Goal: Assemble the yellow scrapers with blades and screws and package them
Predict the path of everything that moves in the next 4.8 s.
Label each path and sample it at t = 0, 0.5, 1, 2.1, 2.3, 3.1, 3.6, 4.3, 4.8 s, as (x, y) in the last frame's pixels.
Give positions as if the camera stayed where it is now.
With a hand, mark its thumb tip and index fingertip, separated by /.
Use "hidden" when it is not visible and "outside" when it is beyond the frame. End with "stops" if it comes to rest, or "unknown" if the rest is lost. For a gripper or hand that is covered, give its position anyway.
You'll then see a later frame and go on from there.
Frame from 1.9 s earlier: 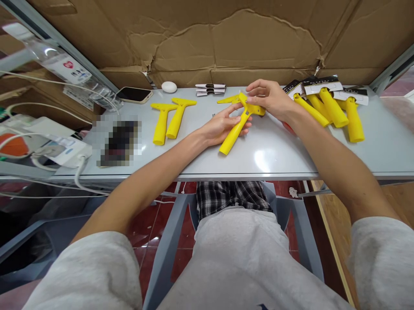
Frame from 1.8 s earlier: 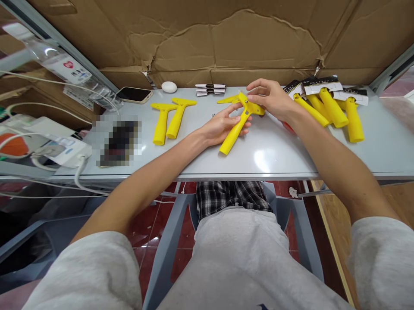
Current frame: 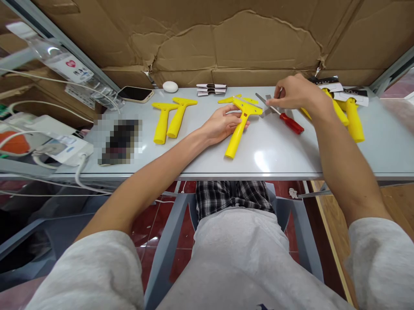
red-handled screwdriver: (280, 115) (274, 93) (310, 40) (293, 56) (293, 57) (290, 58) (278, 59) stops
right hand: (266, 106)/(274, 101) (279, 98)/(280, 81) (328, 13)/outside (323, 22)/(330, 14) (322, 21)/(331, 15) (312, 16)/(323, 16) outside outside outside/(321, 3)

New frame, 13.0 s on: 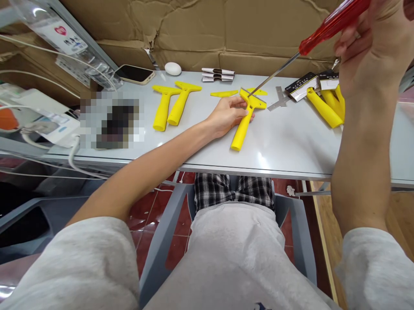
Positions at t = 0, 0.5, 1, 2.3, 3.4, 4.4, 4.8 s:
yellow scraper: (245, 120) (246, 120) (246, 117) (255, 121) stops
left hand: (249, 114)/(247, 101) (250, 114)/(248, 102) (252, 100)/(242, 85) (241, 105)/(242, 98) (237, 111)/(240, 100) (236, 132)/(233, 118) (234, 134)/(231, 121)

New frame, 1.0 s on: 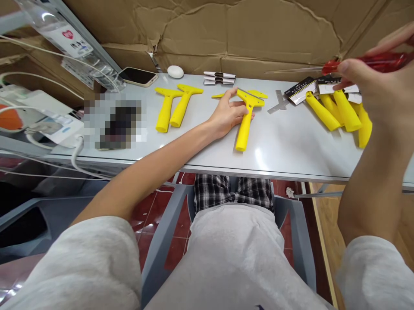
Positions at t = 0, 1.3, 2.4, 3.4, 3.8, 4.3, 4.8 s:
yellow scraper: (246, 120) (255, 124) stops
left hand: (253, 103)/(242, 88) (241, 108)/(242, 101) (237, 114)/(241, 103) (236, 134)/(233, 120) (235, 136)/(231, 123) stops

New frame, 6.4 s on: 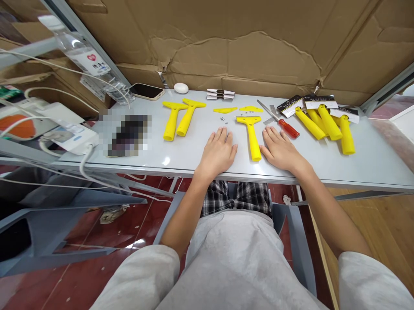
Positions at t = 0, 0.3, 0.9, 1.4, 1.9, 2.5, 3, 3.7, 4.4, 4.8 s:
black and white packaging card: (221, 92) (221, 92) (222, 93) (221, 88) (245, 129) (256, 132) (257, 136) (261, 134) (258, 166) (257, 159)
left hand: (233, 144)/(229, 133) (234, 144)/(229, 133) (214, 90)/(213, 84) (215, 82)/(210, 85) (229, 126)/(235, 126) (237, 142)/(247, 138) (240, 145)/(246, 142) (243, 152)/(246, 142) (246, 139)/(259, 142) (246, 141)/(258, 144)
right hand: (260, 146)/(263, 131) (260, 146)/(263, 132) (259, 146)/(260, 134) (259, 147)/(259, 134) (260, 146)/(259, 142) (265, 145)/(266, 127) (261, 145)/(268, 125) (268, 147)/(276, 126) (267, 177)/(266, 146) (266, 169)/(268, 142)

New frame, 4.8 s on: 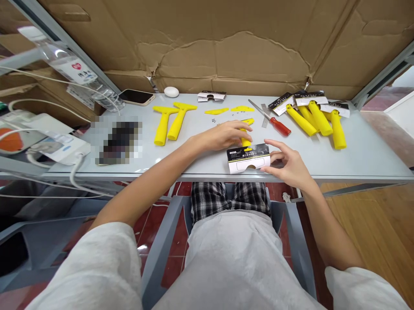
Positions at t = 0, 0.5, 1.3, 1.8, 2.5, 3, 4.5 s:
yellow scraper: (246, 140) (246, 140) (246, 143) (248, 142) (245, 147) (250, 154) (246, 139)
black and white packaging card: (249, 158) (247, 149) (250, 148) (250, 147) (246, 142) (245, 136) (243, 124)
left hand: (239, 141)/(251, 143) (239, 143)/(253, 142) (241, 160)/(254, 156) (240, 154)/(250, 153) (241, 151)/(246, 149) (237, 140)/(240, 140) (226, 150)/(228, 140)
right hand: (259, 168)/(260, 141) (256, 159)/(259, 136) (256, 161)/(258, 156) (245, 167)/(250, 160) (251, 169)/(253, 169) (255, 180)/(257, 182) (257, 153)/(259, 138)

